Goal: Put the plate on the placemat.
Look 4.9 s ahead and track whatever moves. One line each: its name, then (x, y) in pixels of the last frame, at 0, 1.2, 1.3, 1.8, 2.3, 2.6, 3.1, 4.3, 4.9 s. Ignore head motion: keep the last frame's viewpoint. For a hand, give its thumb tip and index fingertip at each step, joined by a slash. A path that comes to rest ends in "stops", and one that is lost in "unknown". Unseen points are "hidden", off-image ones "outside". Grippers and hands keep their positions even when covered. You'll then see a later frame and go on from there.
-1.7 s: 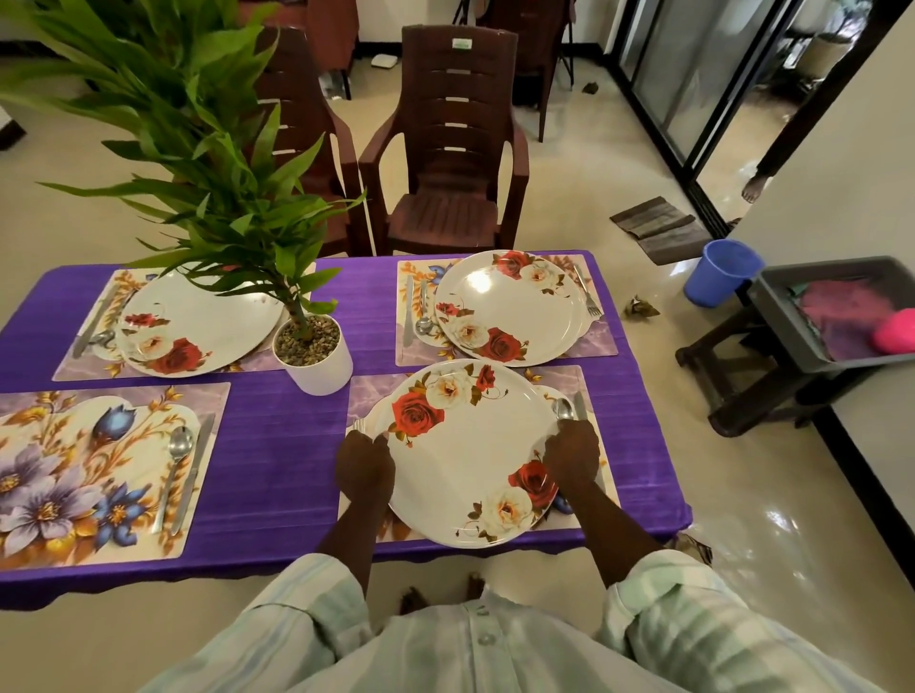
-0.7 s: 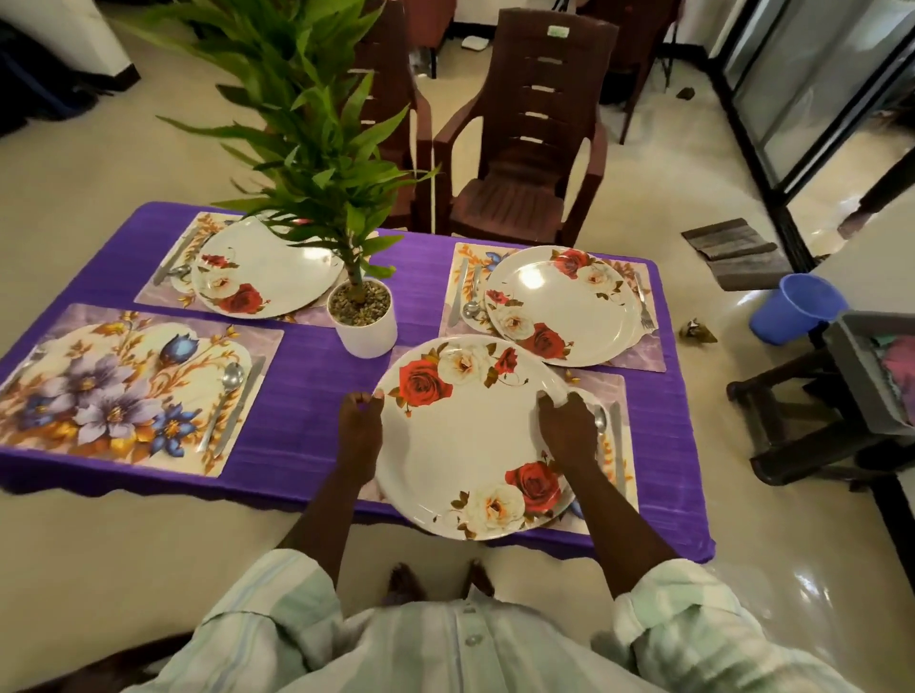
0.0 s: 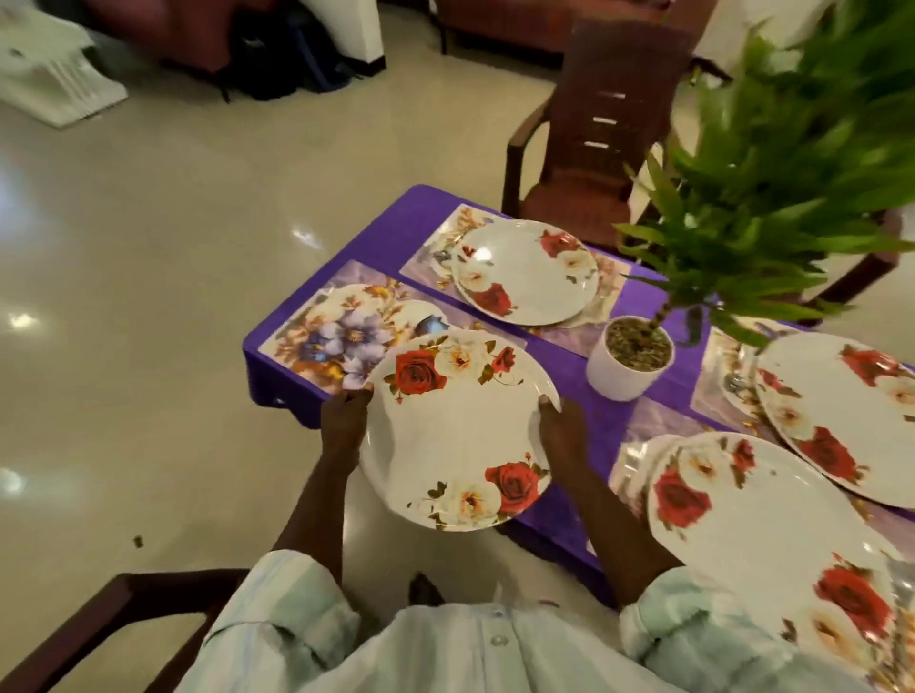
white plate with rose pattern: (459, 429) (367, 322) (362, 322) (357, 326) (362, 329) (362, 329) (358, 327) (366, 325) hidden
left hand: (372, 386)/(374, 392) (328, 297)/(327, 307) (329, 298)/(328, 307) (330, 299)/(329, 305) (332, 301)/(329, 304) (332, 302)/(330, 302) (330, 297)/(329, 299) (550, 496)/(558, 486) outside
right hand: (545, 397)/(546, 400) (457, 349)/(461, 346) (449, 359)/(462, 351) (445, 373)/(456, 369) (447, 371)/(464, 363) (448, 369)/(466, 361) (446, 362)/(461, 361) (545, 547)/(573, 540) outside

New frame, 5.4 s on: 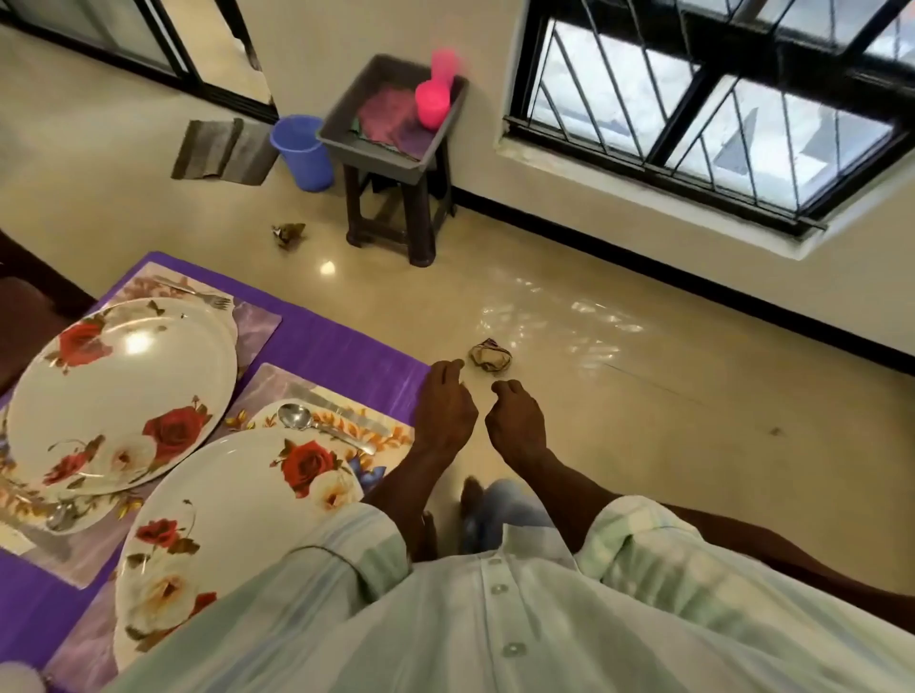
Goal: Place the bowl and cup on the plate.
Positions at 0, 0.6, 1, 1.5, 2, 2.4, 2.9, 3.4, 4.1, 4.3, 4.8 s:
pink plastic bowl: (432, 103) (432, 103) (432, 103) (432, 103) (432, 103) (432, 103) (434, 107) (421, 71) (336, 84) (267, 108) (61, 146)
left hand: (463, 385)/(460, 365) (502, 273)/(494, 256) (471, 234)/(461, 220) (359, 146)/(352, 132) (363, 101)/(361, 91) (385, 76)/(388, 74) (391, 91)/(395, 92) (399, 74)/(397, 84) (362, 71)/(358, 114) (299, 109)/(293, 150) (114, 168)/(121, 212)
right hand: (500, 410)/(496, 387) (547, 259)/(541, 250) (521, 218)/(512, 214) (398, 134)/(393, 131) (405, 100)/(406, 104) (425, 79)/(425, 97) (431, 110)/(435, 122) (417, 80)/(420, 90) (330, 108)/(329, 118) (263, 137)/(255, 138) (52, 181)/(45, 203)

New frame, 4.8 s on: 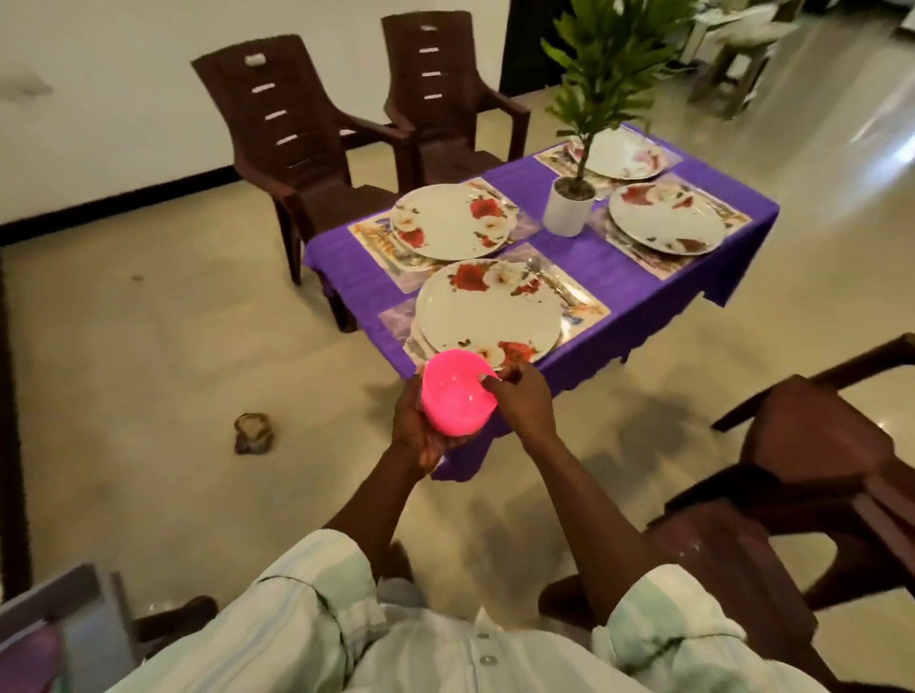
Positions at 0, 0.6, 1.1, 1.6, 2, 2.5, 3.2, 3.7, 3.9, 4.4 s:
pink plastic bowl: (459, 390) (527, 283) (532, 246) (547, 216) (517, 245) (507, 271) stops
pink plastic bowl: hidden hidden hidden (539, 237) (517, 251) (509, 258) (509, 258) (571, 207) (629, 182) (707, 170)
left hand: (427, 374)/(447, 380) (506, 273)/(518, 283) (503, 246)/(515, 251) (505, 252)/(502, 261) (488, 266)/(485, 276) (482, 275)/(478, 280) (480, 272)/(474, 280) (523, 228)/(532, 226) (587, 197)/(576, 214) (654, 192)/(648, 202)
right hand: (481, 375)/(494, 369) (551, 281)/(557, 286) (554, 231)/(557, 238) (566, 216)/(562, 220) (539, 239)/(530, 240) (523, 261)/(517, 260) (520, 257)/(518, 259) (562, 221)/(564, 226) (602, 189)/(604, 208) (675, 186)/(680, 186)

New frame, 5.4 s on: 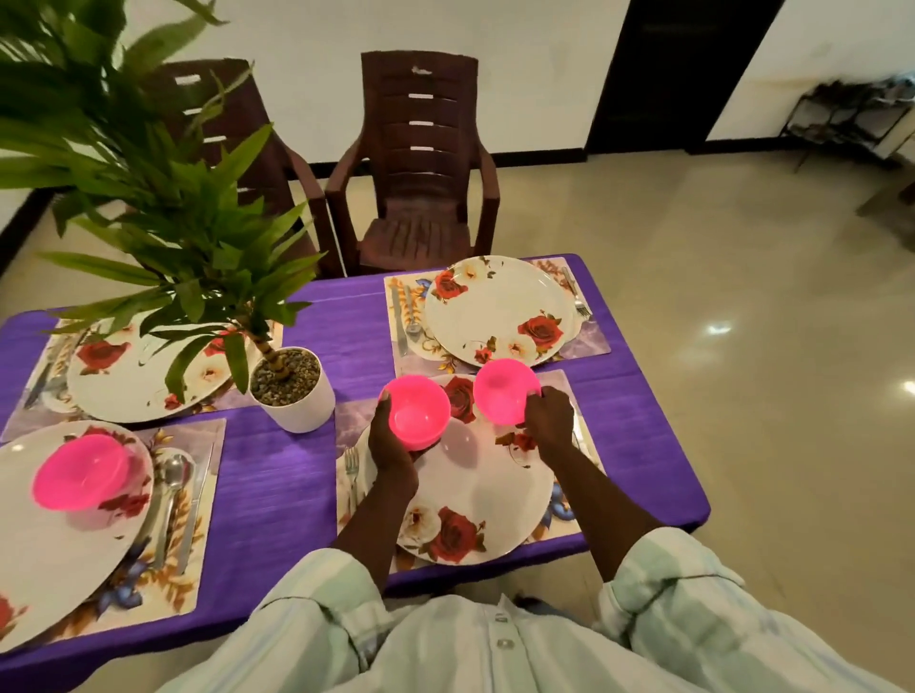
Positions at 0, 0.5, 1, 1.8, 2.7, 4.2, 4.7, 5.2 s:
pink plastic bowl: (506, 391) (490, 411) stops
pink plastic bowl: (415, 410) (420, 426) (418, 424) (523, 359) (795, 352) (542, 142) (471, 193) (463, 281)
pink plastic bowl: hidden hidden hidden hidden hidden (534, 188) (495, 247) (525, 315)
left hand: (389, 391)/(390, 402) (396, 408)/(397, 417) (395, 410)/(394, 416) (507, 344)/(501, 342) (791, 320)/(782, 334) (538, 187)/(528, 202) (513, 247)/(507, 266) (548, 309)/(546, 330)
right hand: (533, 398)/(525, 403) (516, 408)/(511, 411) (509, 401)/(507, 407) (579, 366)/(577, 381) (828, 353)/(831, 353) (551, 132)/(542, 142) (474, 185)/(469, 192) (453, 267)/(444, 277)

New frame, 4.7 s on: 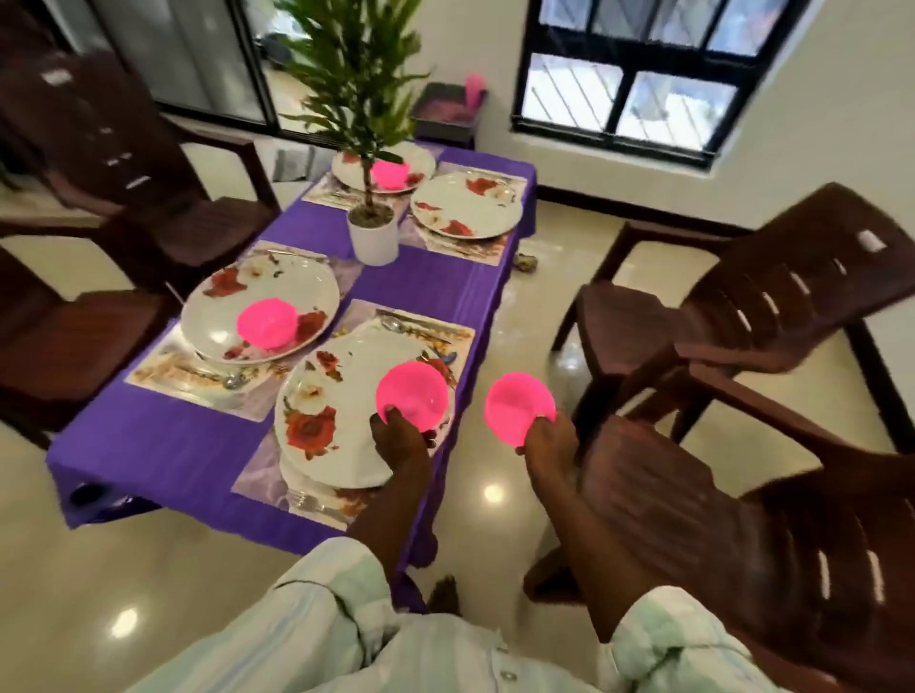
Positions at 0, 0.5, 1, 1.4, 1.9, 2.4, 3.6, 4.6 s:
pink plastic bowl: (519, 409) (388, 347) (372, 342) (368, 348) stops
pink plastic bowl: (412, 396) (316, 391) (319, 386) (324, 387) (317, 373) (390, 260) (469, 169) (458, 174)
left hand: (393, 408)/(388, 408) (295, 404)/(292, 413) (312, 399)/(297, 417) (319, 399)/(303, 416) (308, 387)/(304, 399) (371, 266)/(366, 277) (436, 165)/(426, 193) (432, 162)/(432, 169)
right hand: (540, 426)/(533, 419) (411, 346)/(408, 339) (388, 324)/(382, 331) (381, 336)/(374, 331) (373, 339)/(372, 323) (426, 246)/(430, 259) (479, 165)/(479, 172) (460, 154)/(463, 167)

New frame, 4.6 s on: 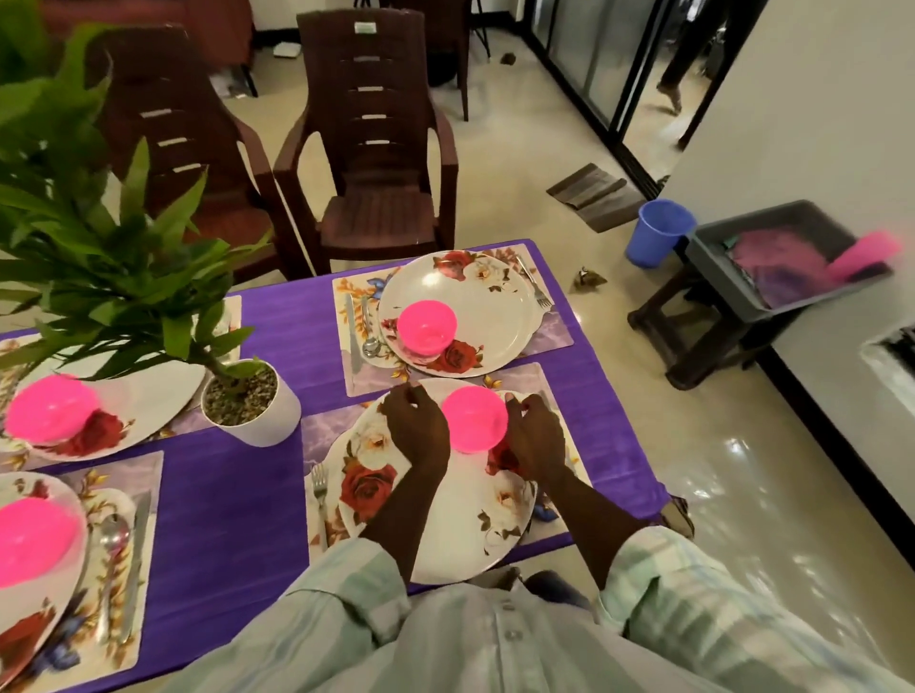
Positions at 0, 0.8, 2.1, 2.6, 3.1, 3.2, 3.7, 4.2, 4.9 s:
stack of pink plastic cups: (862, 256) (862, 256) (862, 256) (866, 256) (843, 230) (824, 218) (669, 183) (577, 189) (501, 173)
left hand: (412, 386)/(418, 390) (774, 378)/(765, 387) (850, 224)/(835, 223) (855, 238)/(842, 239) (836, 228)/(822, 225) (832, 218)/(808, 213) (708, 178)/(693, 152) (594, 154)/(560, 165) (492, 137)/(472, 166)
right hand: (511, 396)/(517, 410) (817, 400)/(808, 408) (891, 223)/(881, 235) (887, 247)/(879, 261) (865, 227)/(855, 236) (844, 212)/(837, 224) (685, 177)/(686, 182) (565, 142)/(572, 149) (484, 148)/(491, 140)

